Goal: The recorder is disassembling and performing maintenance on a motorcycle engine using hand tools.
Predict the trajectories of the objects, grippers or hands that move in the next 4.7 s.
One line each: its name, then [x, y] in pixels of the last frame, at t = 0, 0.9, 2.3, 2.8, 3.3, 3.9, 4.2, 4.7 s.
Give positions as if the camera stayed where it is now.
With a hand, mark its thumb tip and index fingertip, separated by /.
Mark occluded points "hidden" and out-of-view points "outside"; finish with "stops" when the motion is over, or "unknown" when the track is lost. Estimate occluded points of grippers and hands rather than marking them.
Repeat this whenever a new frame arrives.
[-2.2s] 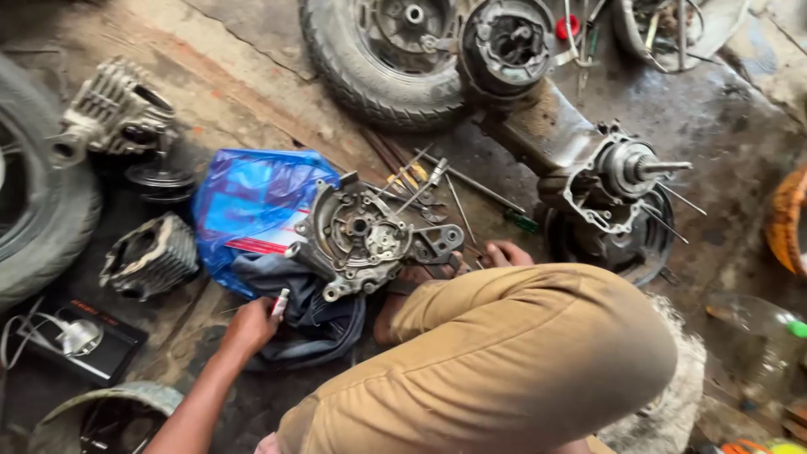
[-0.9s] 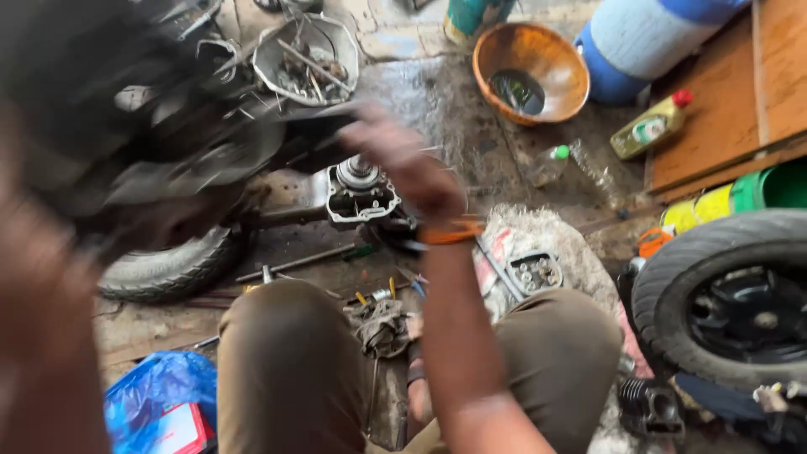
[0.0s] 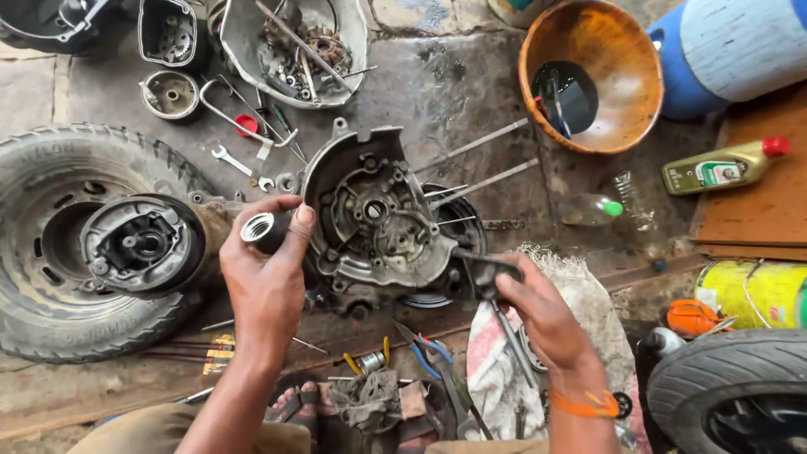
metal crankcase half: [376, 217] [362, 233] [360, 235] [358, 234] [356, 225] [356, 237] [367, 232] [358, 240]
left hand: [306, 215]/[296, 208] [303, 211]/[296, 216] [304, 208]/[298, 218] [300, 208]/[294, 215] [301, 204]/[292, 210] [296, 206]/[289, 214] stops
right hand: [502, 280]/[485, 270] [464, 300]/[453, 292] [442, 280]/[440, 288] [438, 267]/[440, 267] [400, 223]/[398, 204] [422, 234]/[421, 220] [409, 293]/[413, 247] [405, 288]/[409, 249]

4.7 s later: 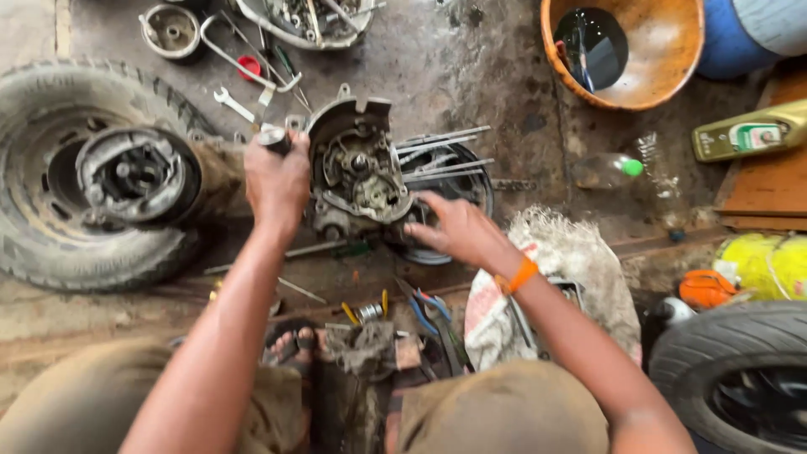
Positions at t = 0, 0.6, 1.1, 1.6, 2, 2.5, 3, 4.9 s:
metal crankcase half: [359, 168] [354, 170] [351, 160] [337, 140] stops
dirty grey rag: [362, 349] [362, 349] [362, 349] [355, 328] [355, 295] [406, 274] [423, 335] [302, 266]
left hand: [303, 137]/[297, 143] [307, 142]/[277, 129] [312, 137]/[281, 126] [246, 116]/[212, 114] [341, 204]/[338, 202] [387, 291]/[391, 262] [345, 355]/[343, 323] [310, 221]/[305, 210]
right hand: [411, 231]/[418, 195] [411, 241]/[420, 192] [409, 239]/[420, 188] [365, 321]/[399, 295] [377, 271]/[380, 262] [452, 222]/[441, 216] [576, 289]/[571, 262] outside/[280, 410]

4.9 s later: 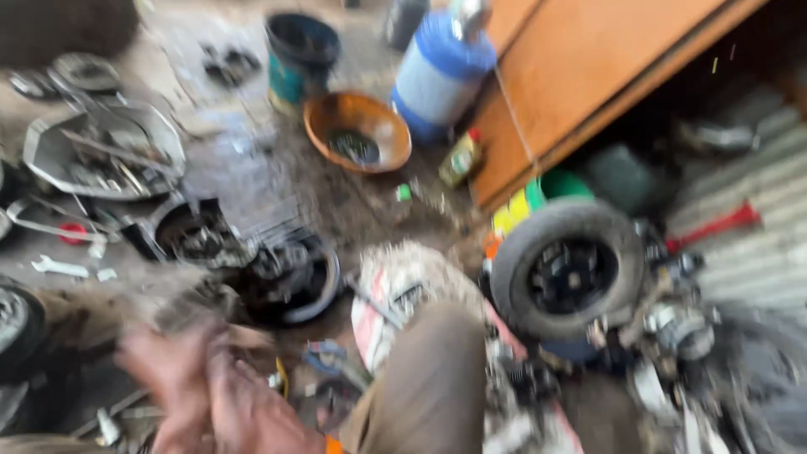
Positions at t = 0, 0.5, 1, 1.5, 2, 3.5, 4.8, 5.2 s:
dirty grey rag: [199, 313] [75, 426] outside stops
T-handle socket wrench: outside outside outside outside outside [169, 218] [161, 265] [175, 272]
right hand: outside/[210, 425] [200, 352]/[178, 347] [495, 350]/[484, 345] [365, 393]/[364, 391] [340, 398]/[341, 393] [143, 237]/[154, 237] [160, 282]/[161, 267] [156, 288]/[154, 272]

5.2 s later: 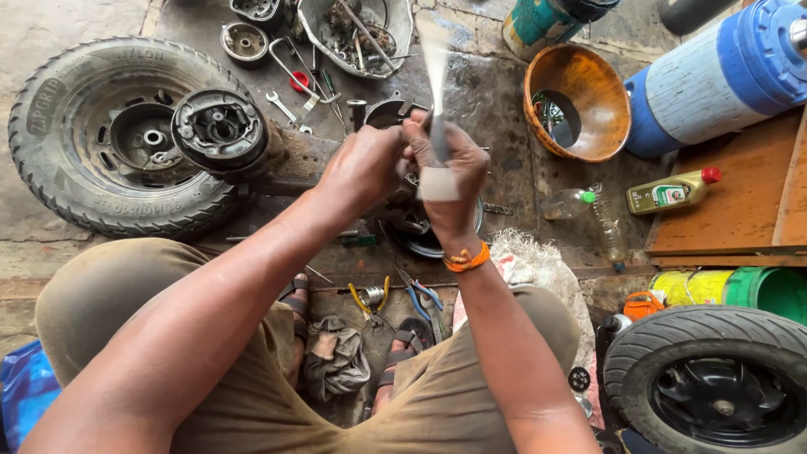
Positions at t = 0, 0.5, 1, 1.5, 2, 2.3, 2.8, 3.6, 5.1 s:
T-handle socket wrench: [435, 126] [431, 129] [412, 133] [387, 148] [392, 146] [397, 147] [423, 145] [438, 139] [449, 121]
left hand: [409, 164]/[405, 154] [415, 154]/[412, 136] [423, 151]/[411, 157] [418, 136]/[410, 147] [426, 138]/[418, 136] [419, 130]/[424, 149] [433, 131]/[425, 161] [451, 100]/[436, 116] [465, 113]/[438, 119]
right hand: [409, 132]/[413, 116] [414, 148]/[443, 98] [396, 129]/[416, 124] [339, 67]/[331, 63] [362, 138]/[370, 104] [379, 139]/[379, 115] [424, 159]/[441, 149] [486, 142]/[463, 175] unknown

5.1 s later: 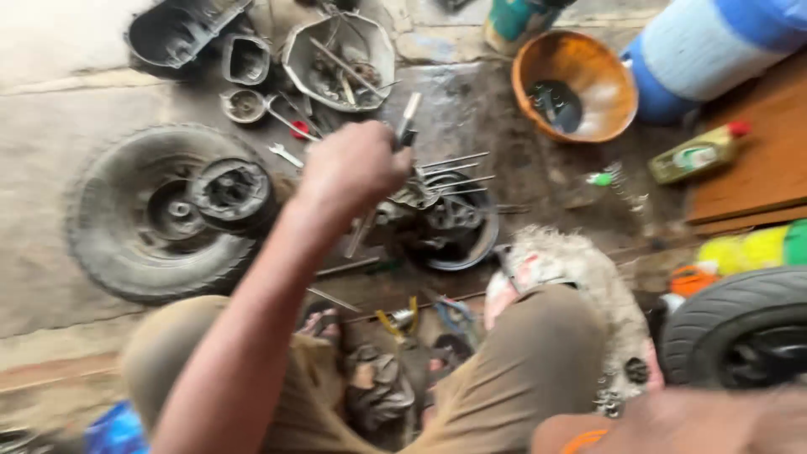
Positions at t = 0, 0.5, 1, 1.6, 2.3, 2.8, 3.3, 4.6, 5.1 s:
T-handle socket wrench: [391, 158] [384, 165] [399, 189] [402, 193] [405, 180] [409, 181] [388, 176] [413, 164] [370, 203]
left hand: [400, 150]/[381, 158] [402, 167]/[379, 176] [416, 192]/[386, 198] [411, 189]/[427, 180] [416, 134]/[417, 168] [414, 129]/[420, 159] [410, 175]/[395, 168] [451, 168]/[437, 160] [411, 219]/[402, 212]

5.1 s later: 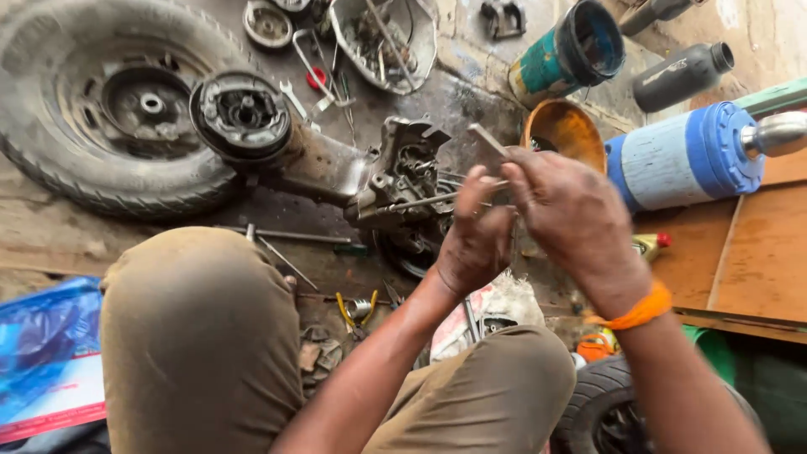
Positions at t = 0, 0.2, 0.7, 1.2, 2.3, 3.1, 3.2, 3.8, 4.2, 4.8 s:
T-handle socket wrench: [498, 185] [500, 190] [499, 196] [514, 193] [509, 184] [521, 182] [520, 183] [519, 183] [517, 182] [511, 181]
left hand: [509, 215]/[512, 206] [515, 206]/[499, 177] [507, 177]/[492, 203] [509, 176]/[491, 201] [511, 180]/[495, 192] [518, 178]/[496, 187] [512, 180]/[495, 186] [511, 174]/[495, 183] stops
right hand: [506, 171]/[509, 158] [498, 168]/[525, 182] [514, 170]/[511, 144] [525, 149]/[540, 191] [524, 192]/[549, 180] [541, 169]/[575, 164] [543, 179]/[572, 164] [532, 147]/[564, 171] [528, 143]/[549, 190] [519, 170]/[564, 177]

